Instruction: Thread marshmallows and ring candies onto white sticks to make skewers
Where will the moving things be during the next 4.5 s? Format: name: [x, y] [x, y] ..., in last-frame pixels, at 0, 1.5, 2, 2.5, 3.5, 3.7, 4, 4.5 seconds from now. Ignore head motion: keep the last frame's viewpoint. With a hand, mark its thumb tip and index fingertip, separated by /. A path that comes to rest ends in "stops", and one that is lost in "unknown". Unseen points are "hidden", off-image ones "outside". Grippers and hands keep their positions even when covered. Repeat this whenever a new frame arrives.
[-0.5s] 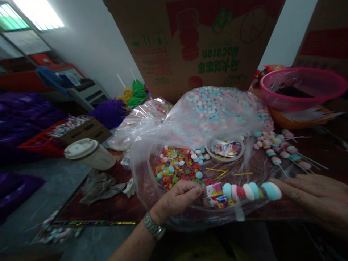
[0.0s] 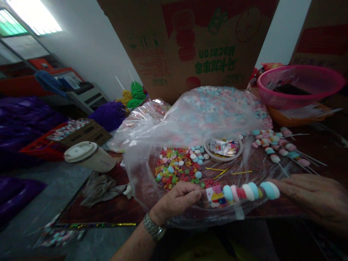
marshmallow and ring candy skewer: [251, 191] [251, 184] [232, 181] [257, 171] [259, 159] [223, 161] [227, 163] [243, 182]
clear wrapper sleeve with colorful print: [214, 194] [205, 182] [217, 175] [206, 175] [211, 179] [218, 182] [212, 185] [205, 179]
left hand: [203, 194]/[203, 208] [199, 182]/[201, 187] [212, 182]/[216, 179] [195, 180]/[201, 175] [201, 179]/[204, 183] [207, 183]/[210, 186] [205, 187]/[204, 193] [186, 181]/[189, 189]
right hand: [296, 189]/[269, 188] [300, 189]/[272, 186] [267, 195]/[246, 186] [293, 187]/[271, 178] [264, 187]/[258, 179] [224, 189]/[220, 183] [226, 184]/[226, 188] [278, 203]/[263, 189]

